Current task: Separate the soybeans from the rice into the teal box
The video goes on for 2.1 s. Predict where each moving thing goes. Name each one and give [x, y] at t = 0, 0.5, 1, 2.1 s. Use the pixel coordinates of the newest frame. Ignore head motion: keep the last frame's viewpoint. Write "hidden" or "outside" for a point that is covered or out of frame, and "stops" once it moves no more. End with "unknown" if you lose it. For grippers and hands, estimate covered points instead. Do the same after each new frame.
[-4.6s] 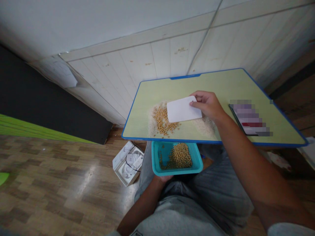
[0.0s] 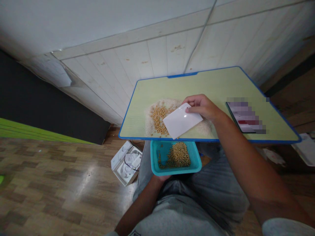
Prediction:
white plastic scraper card: [183, 121] [182, 113] [179, 119] [176, 115]

